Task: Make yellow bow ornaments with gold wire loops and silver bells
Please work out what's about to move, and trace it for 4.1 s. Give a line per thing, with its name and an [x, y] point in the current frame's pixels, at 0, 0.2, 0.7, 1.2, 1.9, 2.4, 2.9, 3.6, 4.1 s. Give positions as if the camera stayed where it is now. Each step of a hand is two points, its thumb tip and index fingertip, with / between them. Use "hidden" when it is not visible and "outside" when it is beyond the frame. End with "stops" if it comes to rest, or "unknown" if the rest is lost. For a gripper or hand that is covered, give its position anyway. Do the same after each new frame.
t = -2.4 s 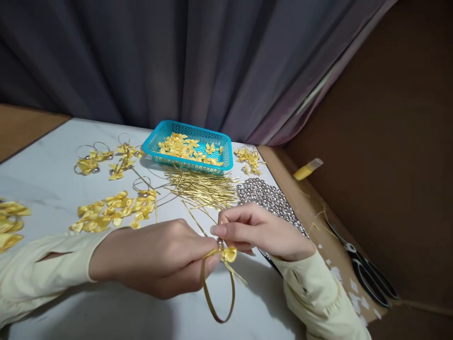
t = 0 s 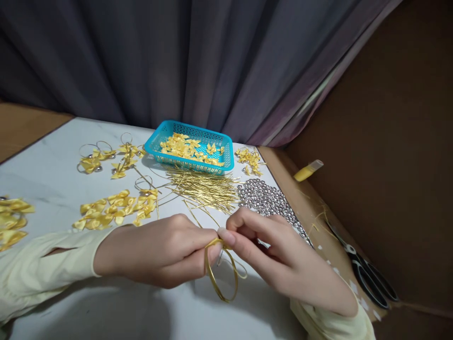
yellow bow ornament with gold loop and silver bell: [220, 246] [220, 245] [221, 229] [219, 228] [221, 226] [220, 225] [215, 230] [216, 234] [215, 234]
left hand: [215, 247]/[200, 265] [215, 247]/[199, 265] [216, 236]/[200, 256] [213, 237]/[201, 257] [214, 229]/[203, 251] [214, 224]/[207, 254] [212, 231]/[204, 248] [211, 236]/[201, 252] [212, 236]/[203, 251]
right hand: [224, 240]/[232, 251] [225, 238]/[233, 249] [228, 249]/[225, 265] [220, 247]/[220, 268] [235, 231]/[234, 237] [256, 226]/[252, 241] [333, 247]/[336, 262] [310, 223]/[311, 222] [331, 223]/[332, 220]

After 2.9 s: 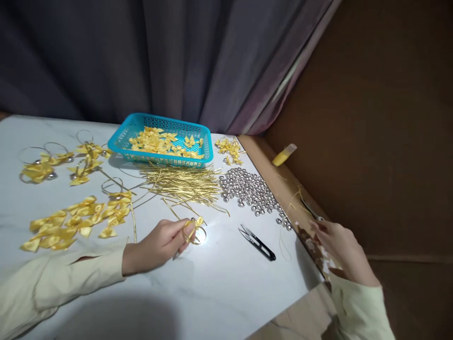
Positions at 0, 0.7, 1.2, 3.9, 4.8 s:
right hand: [307, 222]/[310, 233] [288, 203]/[289, 202] [305, 200]/[306, 198] [300, 201]/[301, 199] [308, 201]/[311, 206]

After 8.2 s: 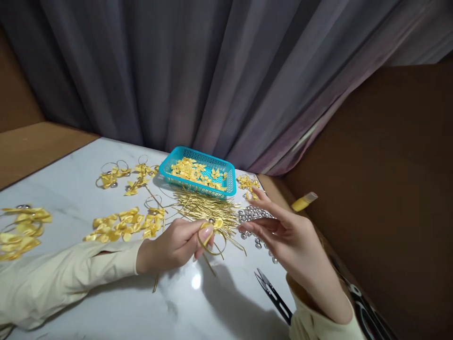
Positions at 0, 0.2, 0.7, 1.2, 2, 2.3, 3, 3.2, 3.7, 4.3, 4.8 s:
yellow bow ornament with gold loop and silver bell: [214, 226] [212, 225] [212, 224] [212, 224] [212, 222] [212, 222] [212, 221] [213, 223] [218, 243] [219, 257] [218, 235]
thin yellow thread: [240, 224] [235, 224] [226, 238] [226, 238] [226, 236] [225, 236] [224, 235] [224, 235] [228, 252] [230, 264] [229, 245]
left hand: [208, 228]/[207, 249] [207, 225]/[205, 246] [209, 227]/[201, 246] [208, 226]/[205, 244] [206, 224]/[207, 243] [206, 224]/[207, 244] [206, 225]/[206, 243] [208, 226]/[205, 245] [214, 245]/[200, 260] [213, 261]/[196, 273] [217, 231]/[210, 256]
right hand: [247, 223]/[249, 199] [242, 224]/[237, 231] [237, 246]/[227, 256] [240, 249]/[227, 258] [239, 250]/[225, 255] [239, 250]/[225, 255] [235, 250]/[223, 253] [235, 250]/[223, 253] [242, 259]/[240, 278] [240, 265]/[242, 285] [246, 265]/[235, 283]

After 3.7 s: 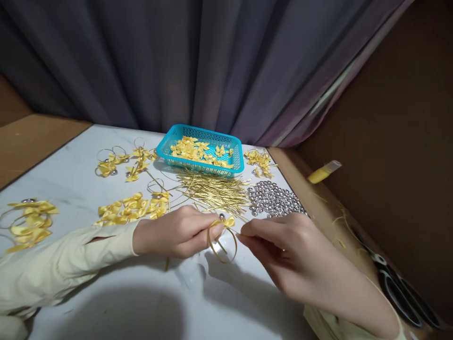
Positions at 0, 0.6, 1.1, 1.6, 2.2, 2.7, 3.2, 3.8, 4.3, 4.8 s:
yellow bow ornament with gold loop and silver bell: [224, 225] [227, 239] [224, 216] [224, 231] [226, 240] [225, 225] stops
thin yellow thread: [236, 233] [239, 246] [237, 227] [239, 240] [243, 247] [241, 237] stops
left hand: [220, 227]/[206, 244] [221, 244]/[203, 256] [222, 212]/[215, 240] [218, 232]/[203, 255] [220, 245]/[203, 259] [224, 222]/[210, 251] [224, 224]/[213, 251] stops
right hand: [254, 241]/[252, 261] [251, 247]/[254, 267] [258, 249]/[246, 269] [256, 251]/[260, 278] [262, 257]/[270, 280] [259, 252]/[254, 266] [258, 253]/[262, 275] [261, 251]/[264, 277] stops

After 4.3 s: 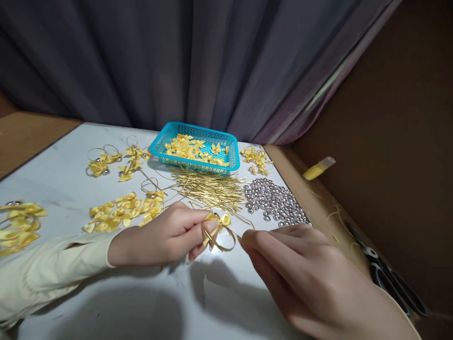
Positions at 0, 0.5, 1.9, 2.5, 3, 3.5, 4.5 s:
yellow bow ornament with gold loop and silver bell: [220, 223] [220, 223] [220, 222] [221, 222] [222, 234] [224, 252] [226, 264]
thin yellow thread: [237, 236] [237, 236] [237, 237] [234, 234] [237, 242] [239, 249] [241, 256]
left hand: [217, 223]/[206, 252] [218, 222]/[208, 251] [217, 223]/[207, 251] [217, 222]/[208, 250] [217, 239]/[204, 257] [215, 254]/[197, 270] [215, 272]/[194, 284]
right hand: [254, 249]/[258, 275] [255, 249]/[260, 277] [254, 249]/[260, 276] [250, 243]/[253, 272] [254, 253]/[260, 274] [248, 252]/[252, 264] [257, 273]/[249, 260]

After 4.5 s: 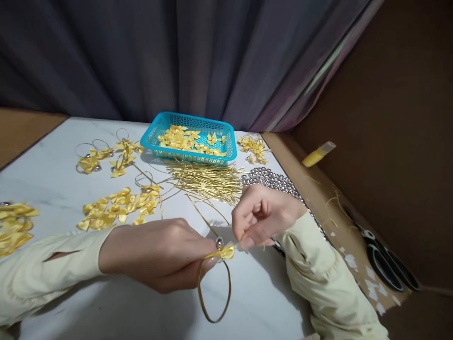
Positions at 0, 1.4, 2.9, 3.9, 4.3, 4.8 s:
yellow bow ornament with gold loop and silver bell: [222, 254] [220, 239] [217, 252] [218, 244] [218, 236] [216, 240]
thin yellow thread: [236, 246] [236, 231] hidden hidden hidden hidden
left hand: [211, 263]/[188, 276] [214, 238]/[201, 261] [210, 251]/[193, 277] [214, 241]/[202, 272] [214, 232]/[202, 257] [209, 245]/[197, 266]
right hand: [252, 263]/[245, 249] [243, 236]/[245, 234] [223, 255]/[226, 277] [230, 254]/[228, 252] [232, 258]/[220, 268] [217, 257]/[214, 281]

